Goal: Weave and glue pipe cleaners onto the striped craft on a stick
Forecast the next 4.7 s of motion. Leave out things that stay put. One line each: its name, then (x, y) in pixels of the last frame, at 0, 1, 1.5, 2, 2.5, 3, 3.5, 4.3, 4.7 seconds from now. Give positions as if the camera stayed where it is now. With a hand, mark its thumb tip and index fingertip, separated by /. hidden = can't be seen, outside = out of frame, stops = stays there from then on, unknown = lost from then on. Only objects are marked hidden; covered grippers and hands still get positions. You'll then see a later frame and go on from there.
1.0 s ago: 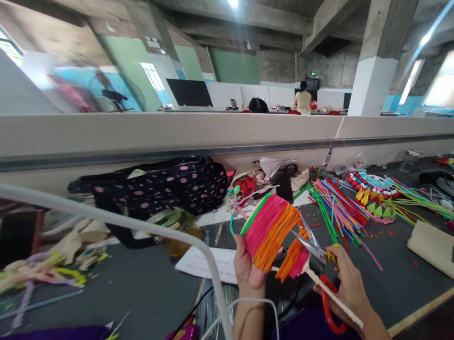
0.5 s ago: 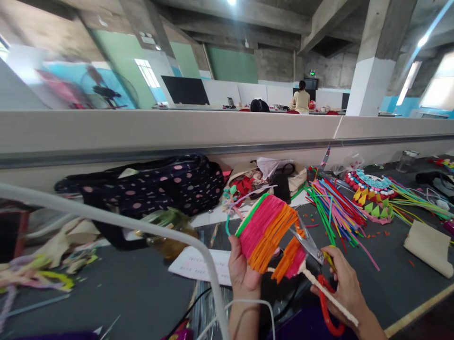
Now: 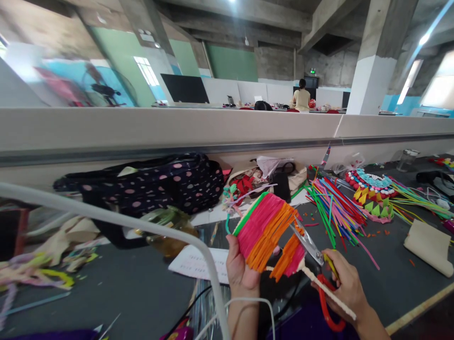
striped pipe cleaner craft on a stick: (270, 235) (272, 233) (273, 223) (295, 267) (317, 284) (311, 287) stops
red and yellow handled scissors: (321, 264) (336, 261) (343, 249) (349, 203) (323, 204) (358, 246) (354, 279) (352, 277) (351, 275)
right hand: (317, 280)/(321, 256) (331, 263)/(327, 244) (332, 243)/(335, 235) (340, 201)/(340, 199) (311, 207)/(314, 204) (347, 249)/(347, 233) (349, 291)/(348, 266) (347, 289)/(348, 264) (344, 287)/(345, 265)

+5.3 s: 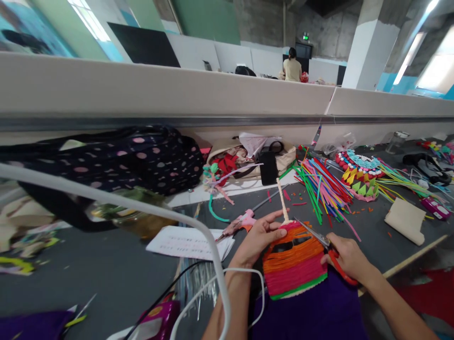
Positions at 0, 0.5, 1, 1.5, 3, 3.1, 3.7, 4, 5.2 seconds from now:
striped pipe cleaner craft on a stick: (294, 261) (291, 257) (291, 258) (291, 257) (289, 252) (289, 251) (291, 249) (288, 251) (291, 256)
red and yellow handled scissors: (329, 250) (327, 226) (321, 222) (316, 219) (316, 219) (316, 219) (316, 219) (318, 221) (343, 239)
right hand: (322, 257)/(328, 250) (323, 228)/(329, 224) (320, 228)/(322, 216) (301, 226)/(305, 223) (300, 227)/(302, 227) (300, 227)/(302, 227) (303, 218)/(301, 219) (319, 224)/(318, 217) (343, 251)/(339, 227)

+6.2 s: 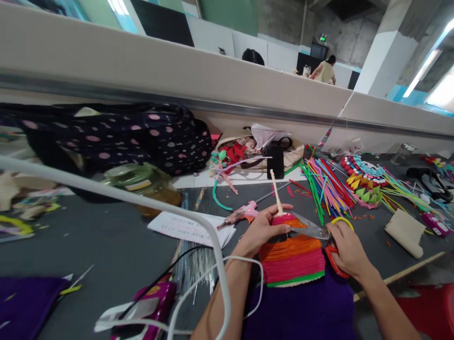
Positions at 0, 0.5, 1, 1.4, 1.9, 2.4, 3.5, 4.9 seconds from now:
striped pipe cleaner craft on a stick: (293, 251) (293, 252) (289, 249) (288, 250) (286, 248) stops
red and yellow handled scissors: (329, 237) (330, 239) (335, 226) (329, 229) stops
left hand: (293, 230)/(292, 209) (292, 232)/(292, 210) (291, 228)/(290, 209) (291, 227)/(290, 213) (289, 217)/(284, 203) stops
right hand: (334, 245)/(324, 226) (333, 245)/(325, 228) (340, 235)/(333, 222) (317, 231)/(314, 218) (297, 221)/(301, 228) (299, 222)/(301, 228) (306, 228)/(299, 206) (342, 172)/(338, 177)

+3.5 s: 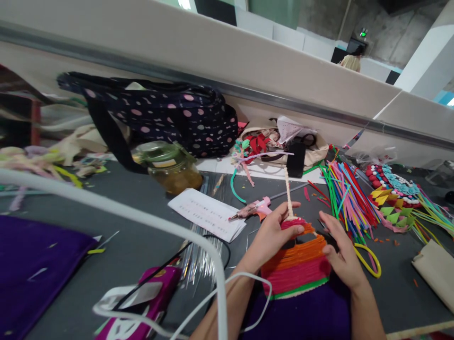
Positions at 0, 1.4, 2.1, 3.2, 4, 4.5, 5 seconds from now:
yellow pipe cleaner: hidden hidden hidden hidden hidden (397, 240) outside
right hand: (324, 247)/(319, 216) (370, 183)/(364, 188) (365, 192)/(365, 196) (369, 200)/(373, 206) (370, 221)/(370, 227) (378, 215)/(380, 223) outside

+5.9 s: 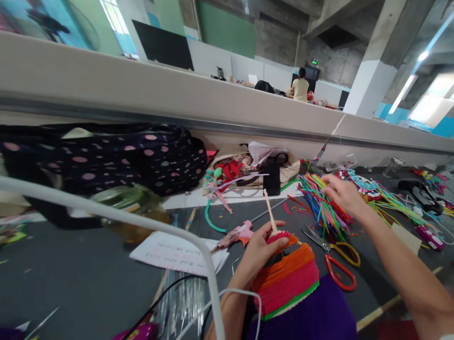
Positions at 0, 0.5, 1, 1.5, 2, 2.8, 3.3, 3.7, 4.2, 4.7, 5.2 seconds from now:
striped pipe cleaner craft on a stick: (285, 275) (286, 276) (287, 276) (286, 277) (288, 275) (288, 271) (288, 264) (286, 255) (282, 244) (281, 240) (285, 247)
yellow pipe cleaner: (325, 198) (310, 240) (306, 240) (307, 241) (309, 244) (308, 240) (305, 233) (301, 222) (295, 212) (291, 208) (336, 183)
left hand: (289, 239)/(285, 226) (290, 237)/(286, 237) (288, 233)/(286, 235) (287, 230)/(284, 238) (286, 230)/(283, 237) (279, 228)/(276, 230) (269, 223)/(266, 224) (263, 220)/(260, 223) (254, 220)/(253, 225) (251, 221)/(249, 229) (260, 220)/(259, 223)
right hand: (324, 189)/(322, 187) (298, 235)/(295, 241) (299, 238)/(292, 237) (304, 241)/(300, 243) (312, 249)/(307, 250) (319, 257)/(316, 257) (326, 251)/(322, 244) (322, 241)/(320, 236) (317, 229)/(316, 225) (315, 228)/(314, 224) (347, 204)/(345, 204)

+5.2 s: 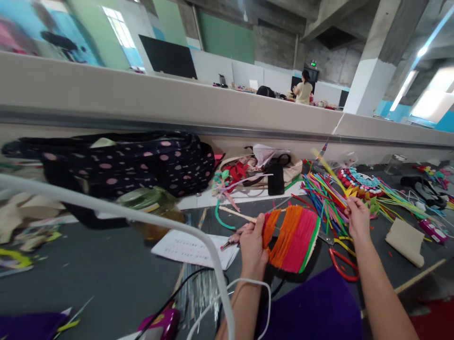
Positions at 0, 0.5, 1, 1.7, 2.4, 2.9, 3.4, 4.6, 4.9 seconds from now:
striped pipe cleaner craft on a stick: (290, 239) (297, 253) (298, 251) (293, 252) (295, 255) (298, 257) stops
red and yellow handled scissors: (335, 246) (335, 246) (335, 246) (333, 246) (345, 245) (343, 260) (335, 258) (331, 254) (331, 250)
yellow pipe cleaner: (335, 178) (323, 193) (323, 193) (323, 193) (323, 193) hidden hidden hidden hidden
left hand: (266, 215)/(265, 218) (279, 218)/(277, 219) (281, 220)/(280, 219) (293, 234)/(288, 223) (293, 238)/(290, 215) (296, 245)/(295, 219) (294, 252)/(299, 222) (296, 253)/(300, 225) (297, 249)/(298, 222)
right hand: (348, 199)/(346, 199) (344, 207)/(345, 206) (308, 229)/(308, 216) (342, 258)/(338, 244) (354, 255)/(354, 236) (352, 275)/(349, 248) (348, 272)/(341, 246) (347, 267)/(335, 240) (345, 260)/(333, 238)

